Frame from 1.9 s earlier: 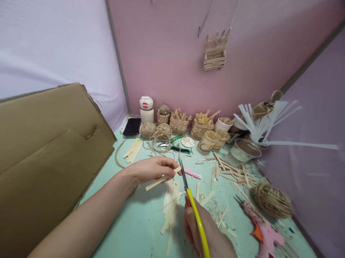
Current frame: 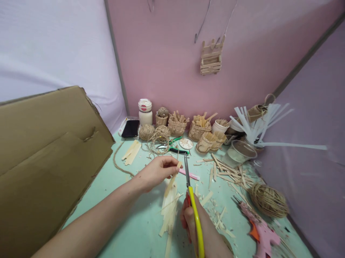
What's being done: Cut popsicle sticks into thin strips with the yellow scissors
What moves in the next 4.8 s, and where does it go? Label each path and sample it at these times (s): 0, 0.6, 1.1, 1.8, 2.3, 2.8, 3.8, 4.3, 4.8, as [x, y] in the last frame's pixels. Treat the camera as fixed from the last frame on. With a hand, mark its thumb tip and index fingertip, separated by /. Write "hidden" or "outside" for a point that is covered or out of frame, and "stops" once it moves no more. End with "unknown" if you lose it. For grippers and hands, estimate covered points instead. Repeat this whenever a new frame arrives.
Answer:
yellow and red handled scissors: [191, 193] [189, 195] [189, 195] [189, 196] [189, 196] [188, 198] [186, 201] [184, 204] [181, 207]
flat wooden popsicle stick: [173, 180] [175, 188] [176, 189] [177, 192] [173, 188] [165, 188] [157, 182] [154, 176] [151, 175]
left hand: [182, 168]/[183, 170] [181, 175]/[180, 174] [182, 176]/[180, 175] [182, 176]/[180, 176] [181, 176]/[180, 175] [178, 177]/[177, 177] [169, 178]/[174, 182] [165, 177]/[171, 184] [159, 180]/[165, 186]
right hand: [184, 204]/[184, 211] [183, 207]/[183, 214] [183, 208]/[184, 214] [184, 207]/[185, 213] [182, 206]/[184, 215] [181, 207]/[185, 217] [176, 209]/[183, 221] [178, 213]/[183, 224] [174, 220]/[181, 231]

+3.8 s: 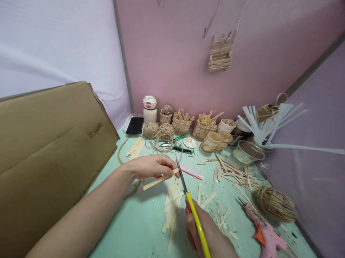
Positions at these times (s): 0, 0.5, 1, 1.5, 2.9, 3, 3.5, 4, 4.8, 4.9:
yellow and red handled scissors: [190, 200] [188, 202] [185, 206] [199, 192] [221, 194] [224, 194] [220, 195] stops
flat wooden popsicle stick: [161, 179] [159, 173] [155, 172] [156, 168] hidden hidden hidden hidden hidden hidden
left hand: [174, 175]/[179, 180] [169, 175]/[175, 182] [164, 177]/[169, 184] [166, 163]/[168, 164] [167, 165]/[165, 168] [168, 177]/[169, 179] [169, 197]/[173, 177] [169, 198]/[174, 178] [181, 172]/[183, 169] [185, 177]/[187, 169]
right hand: [180, 207]/[187, 219] [182, 211]/[186, 222] [177, 217]/[184, 229] [194, 198]/[189, 211] [219, 197]/[206, 204] [221, 198]/[207, 203] [219, 199]/[205, 204] [217, 198]/[205, 205] [210, 193]/[203, 206] [201, 189]/[203, 204]

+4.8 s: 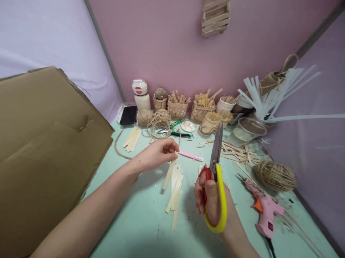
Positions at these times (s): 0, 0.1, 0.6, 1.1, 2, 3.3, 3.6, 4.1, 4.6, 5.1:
yellow and red handled scissors: [216, 174] [216, 173] [222, 169] [218, 170] [190, 177] [190, 177] [191, 177] [192, 177] [190, 178] [189, 179]
flat wooden popsicle stick: [170, 171] [173, 175] [182, 194] [178, 185] [174, 170] [177, 172] [177, 173] [176, 173] [169, 172] [161, 166]
left hand: [178, 157]/[179, 153] [182, 161]/[183, 153] [195, 181]/[193, 167] [190, 167]/[189, 168] [182, 153]/[180, 152] [181, 155]/[180, 155] [182, 155]/[180, 154] [181, 156]/[180, 155] [179, 156]/[179, 154] [175, 155]/[176, 157]
right hand: [207, 174]/[201, 187] [198, 171]/[200, 185] [195, 173]/[208, 179] [199, 174]/[201, 177] [184, 194]/[182, 191] [184, 190]/[185, 194] [183, 188]/[184, 195] [178, 188]/[181, 193] [180, 188]/[182, 195] [177, 185]/[182, 197]

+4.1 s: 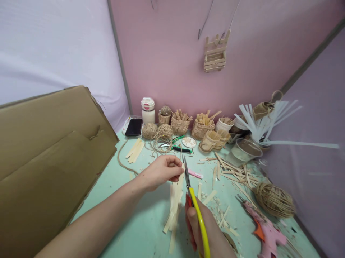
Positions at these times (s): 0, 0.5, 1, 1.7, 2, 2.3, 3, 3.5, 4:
yellow and red handled scissors: [193, 194] [192, 195] [191, 196] [190, 198] [187, 201] [186, 204] [195, 192] [195, 193] hidden
flat wooden popsicle stick: [179, 188] [172, 187] [165, 180] [159, 168] [155, 165] [152, 163] [161, 158] [174, 180] [178, 186]
left hand: [184, 171]/[183, 171] [182, 171]/[182, 170] [179, 170]/[180, 172] [173, 168]/[172, 166] [168, 170]/[166, 162] [165, 171]/[163, 163] [175, 156]/[173, 158] [184, 165]/[181, 165] [186, 169]/[183, 169]
right hand: [179, 205]/[182, 211] [181, 205]/[183, 214] [179, 201]/[183, 215] [180, 208]/[180, 210] [181, 213]/[180, 205] [179, 215]/[187, 223] [187, 198]/[191, 211] [186, 204]/[188, 208] unknown

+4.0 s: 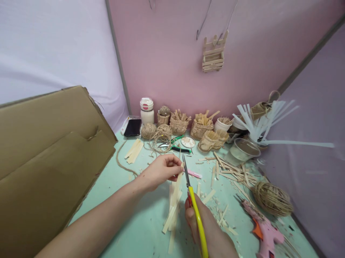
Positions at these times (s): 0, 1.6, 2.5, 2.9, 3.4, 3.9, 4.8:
yellow and red handled scissors: hidden [192, 193] [192, 194] [192, 194] [191, 195] [190, 198] [189, 201]
flat wooden popsicle stick: [177, 186] [180, 186] [178, 186] [174, 185] [166, 181] [160, 174] [153, 171]
left hand: [185, 169]/[182, 169] [186, 169]/[183, 169] [185, 170]/[183, 169] [183, 170]/[181, 170] [179, 169]/[178, 169] [175, 169]/[174, 173] [165, 174]/[165, 178]

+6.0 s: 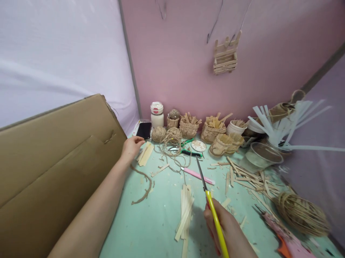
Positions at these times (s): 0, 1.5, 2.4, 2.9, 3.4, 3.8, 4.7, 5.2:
yellow and red handled scissors: [210, 199] [228, 198] [233, 199] [247, 199] [208, 201] stops
flat wooden popsicle stick: hidden [185, 202] [196, 222] [197, 215] [187, 186] [189, 191] [191, 194] [190, 195]
left hand: [144, 141]/[144, 140] [187, 194]/[186, 184] [205, 208]/[206, 191] [212, 204]/[211, 208] [196, 171]/[194, 171] [199, 175]/[195, 176] [200, 179]/[195, 179] [200, 179]/[195, 179]
right hand: [200, 206]/[206, 220] [218, 202]/[214, 214] [207, 198]/[222, 206] [216, 194]/[230, 204] [199, 217]/[198, 214] [203, 221]/[197, 219] [202, 218]/[199, 221] [202, 218]/[201, 226]

